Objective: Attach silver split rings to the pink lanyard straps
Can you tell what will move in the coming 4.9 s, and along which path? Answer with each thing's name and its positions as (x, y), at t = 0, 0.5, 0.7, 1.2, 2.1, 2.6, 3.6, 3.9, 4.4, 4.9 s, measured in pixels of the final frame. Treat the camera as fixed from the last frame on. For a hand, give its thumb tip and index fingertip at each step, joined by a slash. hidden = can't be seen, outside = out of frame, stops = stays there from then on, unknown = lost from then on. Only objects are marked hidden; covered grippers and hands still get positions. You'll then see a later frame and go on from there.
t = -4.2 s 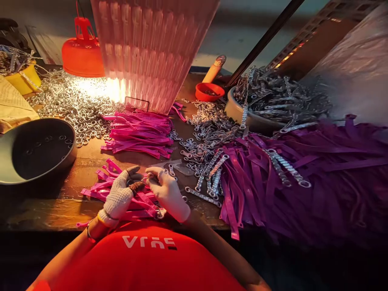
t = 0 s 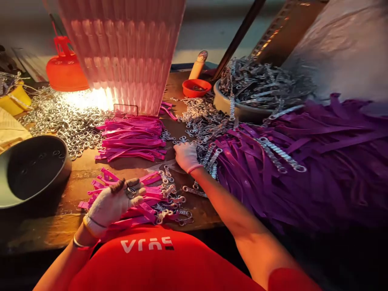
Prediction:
pink lanyard strap: hidden hidden hidden hidden (123, 142) (110, 136) (125, 170) (127, 173) (124, 178) (132, 188)
handful of silver clasps: (132, 192) (126, 201) (126, 204) (131, 201) hidden hidden hidden hidden hidden hidden
silver split ring: (175, 145) (133, 187) (128, 191) (138, 194) (150, 185) (151, 186) (142, 182) (138, 186) (144, 191) hidden
left hand: (127, 180)/(138, 180) (132, 190)/(132, 198) (133, 191)/(132, 203) (137, 191)/(133, 203) (121, 143)/(124, 136) (90, 136)/(92, 135) (139, 194)/(142, 196) (138, 196)/(142, 198) (143, 194)/(141, 201) (112, 194)/(117, 188)
right hand: (176, 150)/(176, 149) (140, 195)/(131, 188) (138, 198)/(128, 193) (140, 195)/(142, 200) (151, 187)/(149, 188) (153, 189)/(148, 184) (149, 185)/(147, 185) (145, 187)/(143, 188) (146, 195)/(149, 191) (151, 202)/(160, 197)

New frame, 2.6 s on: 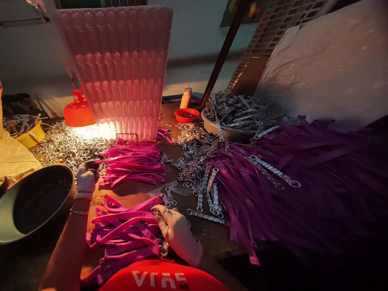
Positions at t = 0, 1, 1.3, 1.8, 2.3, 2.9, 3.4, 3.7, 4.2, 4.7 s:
pink lanyard strap: (115, 162) (129, 195) (131, 198) (128, 203) (136, 213) hidden hidden hidden hidden hidden
handful of silver clasps: hidden hidden hidden hidden hidden (132, 223) (135, 237) (133, 236) (132, 233) (137, 226)
silver split ring: (155, 211) (146, 207) (142, 211) (149, 217) hidden hidden hidden hidden hidden hidden
silver split ring: hidden hidden hidden hidden hidden (177, 167) (148, 210) (144, 214) (133, 220) (144, 216)
left hand: (99, 163)/(100, 162) (144, 220)/(147, 222) (142, 223)/(146, 225) (148, 221)/(146, 228) (117, 221)/(121, 214) (138, 210)/(141, 207) (142, 215)/(149, 221) (141, 216)/(143, 231) (139, 222)/(143, 227) (144, 212)/(140, 224)
right hand: (157, 214)/(152, 209) (153, 210)/(151, 210) (149, 212)/(147, 214) (150, 221)/(154, 217) (156, 229)/(165, 224) (179, 169)/(179, 168) (154, 215)/(147, 212) (149, 224)/(142, 213) (144, 226)/(135, 219) (147, 219)/(148, 221)

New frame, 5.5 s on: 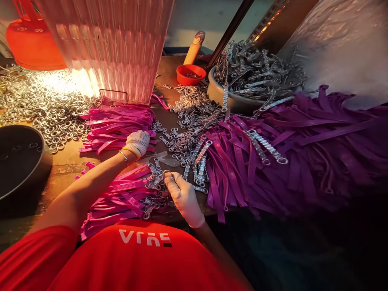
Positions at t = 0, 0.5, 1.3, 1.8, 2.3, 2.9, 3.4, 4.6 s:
pink lanyard strap: hidden (112, 154) (130, 171) (130, 172) (114, 174) (106, 168) (112, 168) (108, 171)
silver split ring: (167, 174) (167, 185) (134, 181) (131, 182) (130, 188) (146, 176) hidden (134, 187)
left hand: (145, 139)/(145, 140) (143, 141)/(143, 138) (135, 182)/(124, 196) (134, 188)/(129, 196) (129, 195)/(129, 202) (120, 182)/(124, 171) (135, 188)/(137, 183) (129, 199)/(133, 193)
right hand: (167, 177)/(163, 177) (170, 189)/(163, 181) (142, 189)/(136, 181) (137, 185)/(135, 179) (135, 193)/(136, 185) (144, 183)/(147, 172) (143, 189)/(139, 175) (134, 187)/(130, 182)

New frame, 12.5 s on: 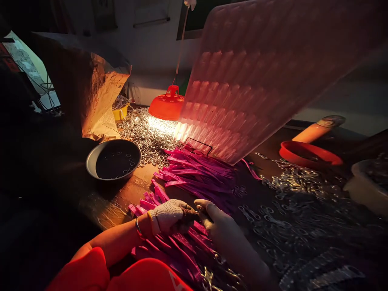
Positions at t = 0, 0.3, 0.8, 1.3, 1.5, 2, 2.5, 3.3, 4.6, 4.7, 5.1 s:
pink lanyard strap: hidden hidden hidden hidden (187, 174) (183, 177) (184, 204) (178, 234) (194, 227) (194, 227) hidden
handful of silver clasps: (187, 220) (183, 214) (187, 217) (183, 203) (179, 204) (171, 197) (167, 192) hidden (177, 202) (185, 207) (193, 216)
silver split ring: (198, 208) (197, 206) (197, 212) (212, 183) (208, 190) (201, 206) (191, 227) (199, 211) hidden hidden hidden
left hand: (199, 213)/(192, 219) (196, 201)/(191, 207) (200, 210)/(192, 216) (186, 190)/(193, 193) (186, 195)/(190, 194) (179, 188)/(181, 187) (172, 185)/(177, 182) (202, 218)/(190, 221) (191, 196)/(191, 202) (197, 196)/(200, 205) (204, 208)/(211, 208)
right hand: (197, 209)/(192, 202) (203, 208)/(195, 201) (197, 215)/(193, 220) (212, 184)/(209, 185) (199, 169)/(200, 170) (197, 179)/(198, 182) (191, 229)/(194, 240) (202, 218)/(200, 218) (235, 218)/(239, 221) (248, 208)/(249, 209) (254, 206)/(252, 205)

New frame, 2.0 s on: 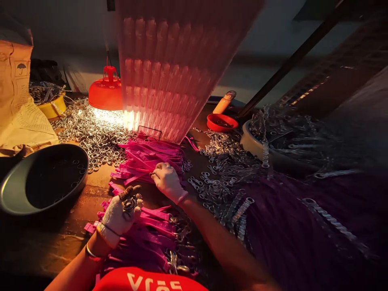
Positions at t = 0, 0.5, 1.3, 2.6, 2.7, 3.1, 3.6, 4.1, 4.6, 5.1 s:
pink lanyard strap: (139, 175) (141, 209) (139, 250) (152, 233) (152, 233) hidden hidden hidden hidden hidden
handful of silver clasps: (129, 205) (123, 202) hidden (132, 213) (142, 213) (152, 217) (152, 221) (153, 226) (154, 220) (169, 185)
silver split ring: (157, 204) (150, 234) (155, 212) hidden hidden hidden hidden hidden hidden hidden
silver split ring: hidden hidden hidden hidden hidden (195, 182) (149, 208) (161, 211) (166, 212) (180, 174)
left hand: (135, 192)/(138, 189) (128, 191)/(131, 186) (158, 220)/(148, 228) (145, 200)/(147, 204) (152, 196)/(156, 204) (160, 205)/(166, 201) unknown
right hand: (151, 174)/(153, 175) (151, 236)/(155, 247) (160, 217)/(159, 216) (186, 201)/(189, 201) (193, 185)/(194, 185) (197, 181)/(196, 180) (160, 219)/(149, 210) (163, 212)/(159, 205) (165, 216)/(170, 221) (181, 174)/(176, 175)

